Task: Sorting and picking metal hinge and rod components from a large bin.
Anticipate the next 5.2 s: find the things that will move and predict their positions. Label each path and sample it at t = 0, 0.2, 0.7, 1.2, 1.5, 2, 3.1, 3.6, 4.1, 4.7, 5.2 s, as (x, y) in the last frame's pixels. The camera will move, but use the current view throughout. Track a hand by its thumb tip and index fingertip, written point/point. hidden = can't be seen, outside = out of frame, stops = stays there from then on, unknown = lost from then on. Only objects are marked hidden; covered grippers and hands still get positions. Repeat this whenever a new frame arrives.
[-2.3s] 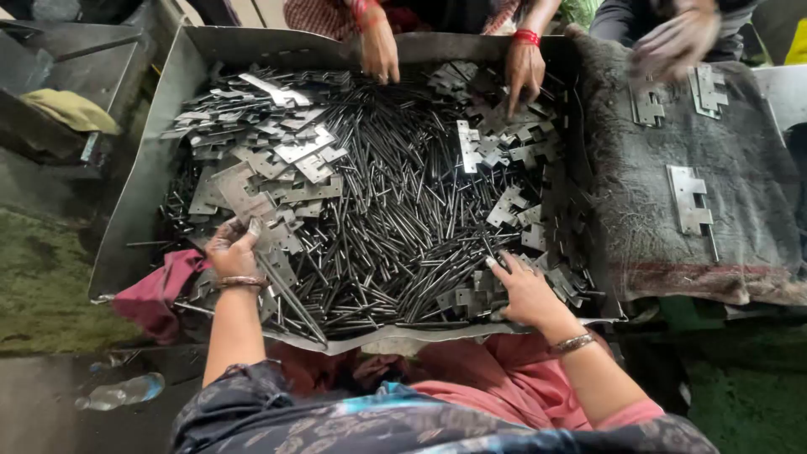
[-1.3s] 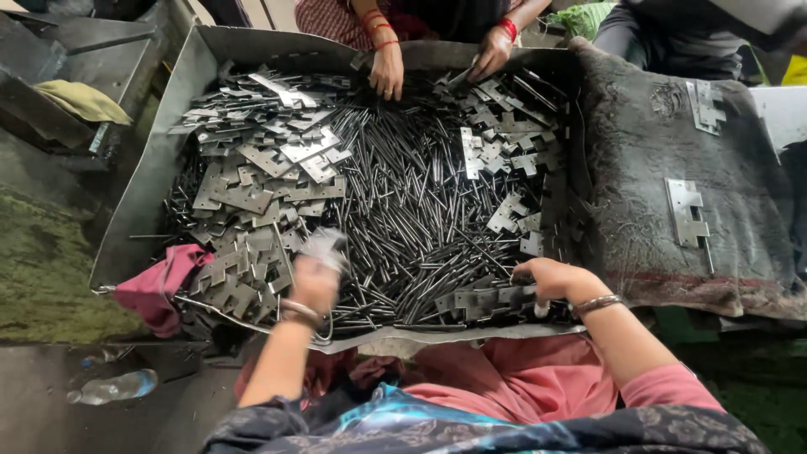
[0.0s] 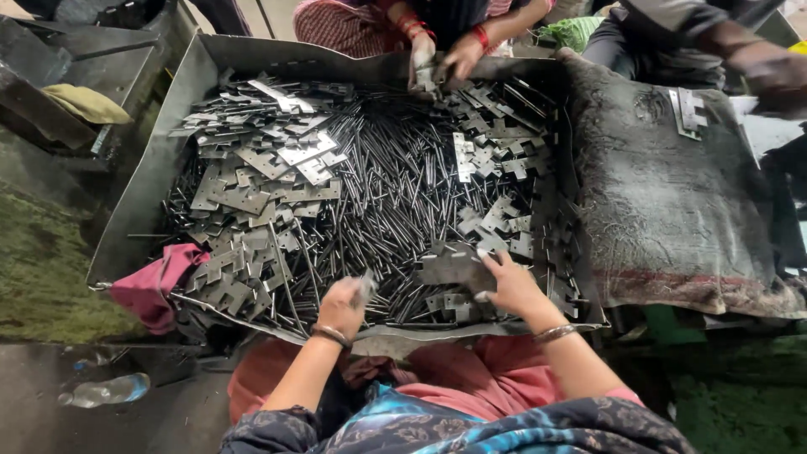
steel hinge leaf: (364, 290) (318, 276) (376, 291) (337, 302) (338, 303) (357, 306) (679, 207) (608, 239) stops
steel hinge leaf: hidden hidden (455, 258) (463, 267) (489, 278) (463, 262) (683, 210) (622, 241) stops
steel hinge leaf: hidden hidden hidden hidden hidden hidden hidden (258, 275) (278, 297) (377, 316) (361, 321)
left hand: (363, 295)/(365, 281) (319, 260)/(321, 251) (386, 299)/(390, 283) (352, 290)/(352, 287) (360, 292)/(355, 279) (380, 291)/(393, 283) (224, 280)/(215, 275) (259, 272)/(258, 265) (245, 262)/(262, 250) (380, 326)/(378, 306) (364, 327)/(371, 316)
right hand: (484, 295)/(482, 252) (484, 283)/(485, 257) (452, 306)/(448, 263) (483, 276)/(481, 262) (507, 281)/(504, 265) (485, 271)/(483, 250) (679, 243)/(693, 218) (532, 227)/(571, 159) (550, 414)/(481, 441) (509, 363)/(500, 350) (599, 394)/(587, 395)

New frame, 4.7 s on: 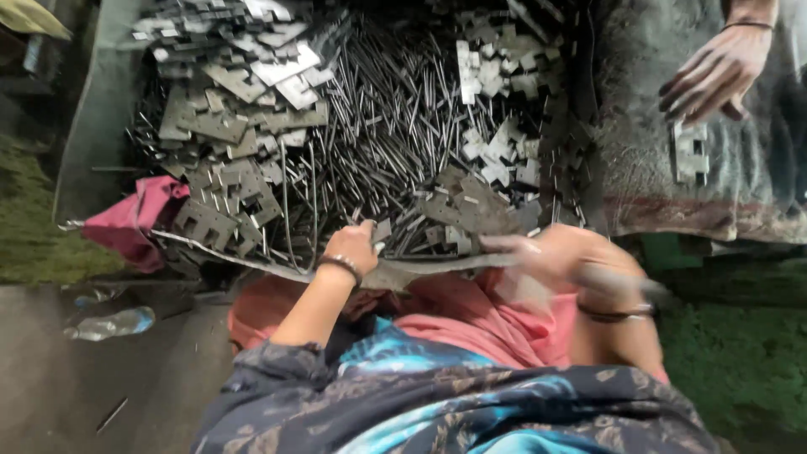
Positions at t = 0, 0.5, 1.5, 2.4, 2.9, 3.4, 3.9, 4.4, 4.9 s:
steel hinge leaf: (375, 235) (359, 241) (363, 255) (360, 268) (359, 265) (358, 250) (356, 248) (356, 248) (427, 208)
steel hinge leaf: hidden hidden hidden hidden hidden hidden (491, 226) (431, 202) (434, 211)
left hand: (378, 245)/(375, 225) (362, 246)/(368, 234) (354, 271)/(369, 244) (365, 286)/(369, 272) (367, 281)/(369, 269) (363, 285)/(366, 249) (360, 270)/(366, 236) (369, 218)/(377, 201) (379, 232)/(367, 202)
right hand: (519, 284)/(510, 271) (624, 320)/(607, 319) (520, 225)/(518, 200) unknown

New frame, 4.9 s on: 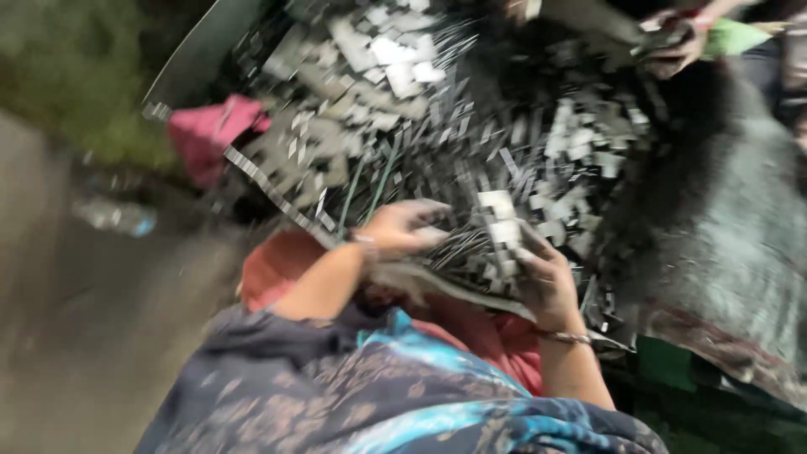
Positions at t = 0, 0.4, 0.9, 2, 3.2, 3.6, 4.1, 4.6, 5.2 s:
steel hinge leaf: (501, 230) (778, 267) (758, 276) hidden hidden hidden hidden hidden hidden
steel hinge leaf: (507, 235) (780, 269) (770, 281) hidden hidden hidden hidden hidden hidden
steel hinge leaf: hidden (286, 137) (393, 150) (398, 227) (382, 196) (400, 210) (432, 224) (447, 214) (511, 219)
steel hinge leaf: hidden hidden hidden hidden (521, 204) (545, 211) (561, 237) (466, 214) (525, 212)
left hand: (434, 231)/(432, 199) (294, 181)/(293, 151) (379, 141)/(383, 129) (401, 228)/(406, 225) (393, 187)/(399, 179) (408, 214)/(419, 200) (441, 217)/(459, 220) (425, 202)/(459, 208) (430, 238)/(435, 204)
right hand: (523, 251)/(523, 222) (740, 277)/(787, 258) (529, 257)/(547, 224) (538, 237)/(549, 223) (503, 236)/(515, 213) (541, 219)/(543, 209) (563, 242)/(558, 225) (445, 260)/(446, 217) (503, 268)/(510, 242)

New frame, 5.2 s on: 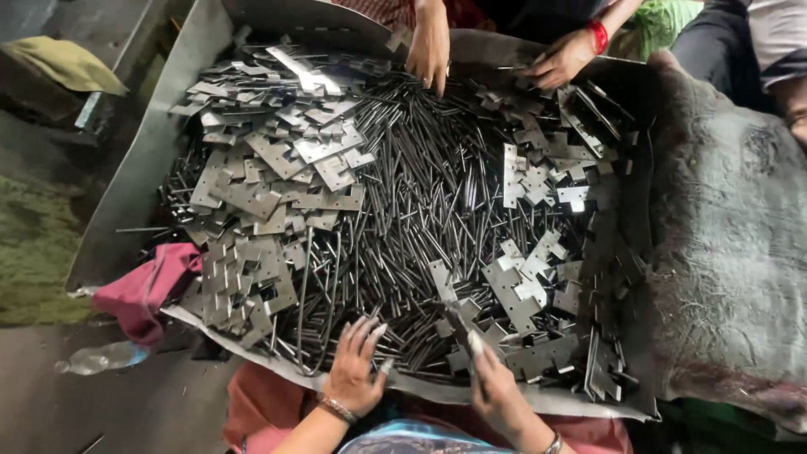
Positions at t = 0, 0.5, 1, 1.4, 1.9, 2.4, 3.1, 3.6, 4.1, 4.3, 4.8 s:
steel hinge leaf: (462, 330) (462, 326) (458, 327) (457, 333) (562, 331) (706, 257) (670, 304) (670, 304) hidden hidden hidden
steel hinge leaf: (465, 333) (466, 327) (461, 329) (461, 335) (566, 341) (707, 263) (683, 304) (683, 304) hidden hidden hidden
bunch of steel hinge leaves: hidden hidden hidden hidden hidden hidden (209, 257) (223, 254) (250, 258) (328, 274) (345, 305)
steel hinge leaf: hidden hidden hidden hidden hidden hidden hidden hidden hidden (437, 311) (459, 326)
left hand: (386, 363)/(380, 327) (388, 352)/(379, 322) (389, 352)/(378, 329) (386, 353)/(378, 332) (383, 357)/(376, 337) (366, 364)/(355, 341) (260, 327)/(230, 256) (246, 287)/(247, 262) (252, 267)/(251, 258) (323, 277)/(313, 252) (330, 310)/(330, 287)
right hand: (477, 370)/(475, 342) (477, 381)/(470, 340) (476, 383)/(467, 341) (477, 382)/(466, 346) (560, 343)/(566, 325) (681, 275)/(686, 266) (485, 344)/(471, 315) (488, 343)/(480, 319) (453, 329)/(459, 295) (437, 329)/(447, 292) (461, 326)/(462, 299)

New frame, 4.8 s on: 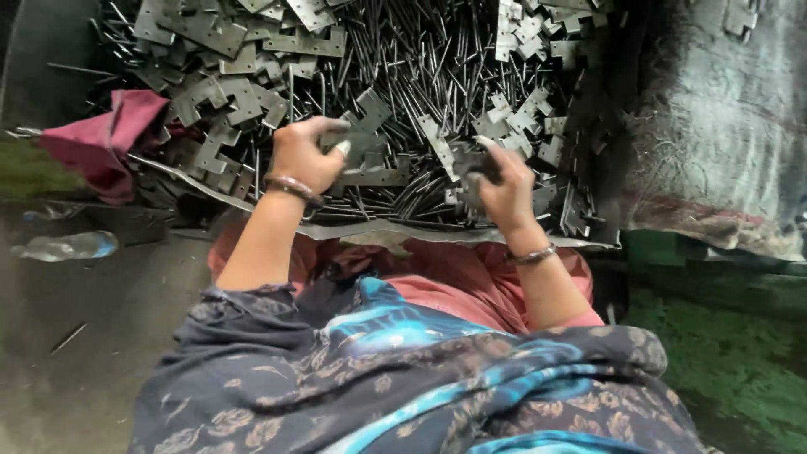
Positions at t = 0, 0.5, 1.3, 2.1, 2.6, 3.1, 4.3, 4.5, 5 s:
steel hinge leaf: hidden (391, 79) (412, 78) (429, 170) (630, 127) (733, 130) hidden hidden hidden
steel hinge leaf: (477, 170) (519, 170) (526, 174) (455, 182) (632, 135) (743, 146) hidden hidden hidden
steel hinge leaf: hidden hidden hidden hidden hidden hidden (381, 164) (381, 164) (335, 162)
left hand: (343, 153)/(341, 128) (417, 105)/(417, 77) (411, 92)/(417, 73) (417, 147)/(441, 142) (377, 160)/(382, 95) (356, 159)/(367, 145) (370, 158)/(365, 142) (364, 151)/(363, 140) (326, 134)/(335, 125)
right hand: (477, 171)/(483, 140) (511, 171)/(521, 153) (539, 193)/(543, 170) (463, 192)/(464, 166) (628, 146)/(634, 119) (683, 130)/(711, 104) unknown

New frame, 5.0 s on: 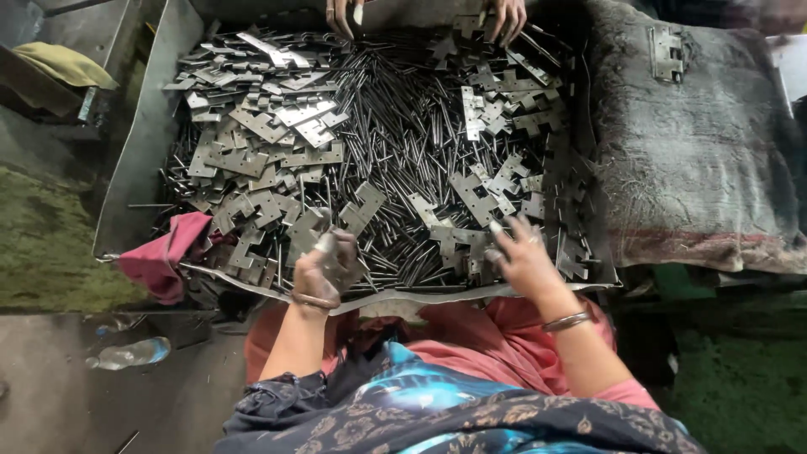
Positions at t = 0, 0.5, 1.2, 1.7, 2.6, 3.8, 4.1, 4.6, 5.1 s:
steel hinge leaf: (340, 262) (398, 271) (361, 258) (389, 275) (716, 153) hidden hidden hidden hidden
steel hinge leaf: hidden (453, 235) (537, 226) (445, 248) (717, 156) hidden hidden hidden hidden
steel hinge leaf: (362, 207) (362, 207) (362, 207) (362, 207) (364, 202) (403, 254) (364, 209) (412, 269) (679, 136)
steel hinge leaf: hidden hidden hidden hidden hidden (524, 208) (517, 228) (419, 273) (683, 139)
left hand: (330, 242)/(337, 233) (384, 279)/(392, 267) (358, 270)/(361, 257) (401, 284)/(407, 249) (361, 234)/(352, 187) (409, 259)/(409, 242) (377, 222)/(378, 212) (412, 254)/(437, 254) (377, 232)/(358, 197)
right hand: (490, 253)/(492, 227) (437, 261)/(447, 218) (537, 201)/(538, 194) (467, 263)/(442, 264) (701, 173)/(709, 150) (533, 224)/(532, 213) (518, 234)/(512, 214) (433, 300)/(417, 274) (660, 173)/(683, 143)

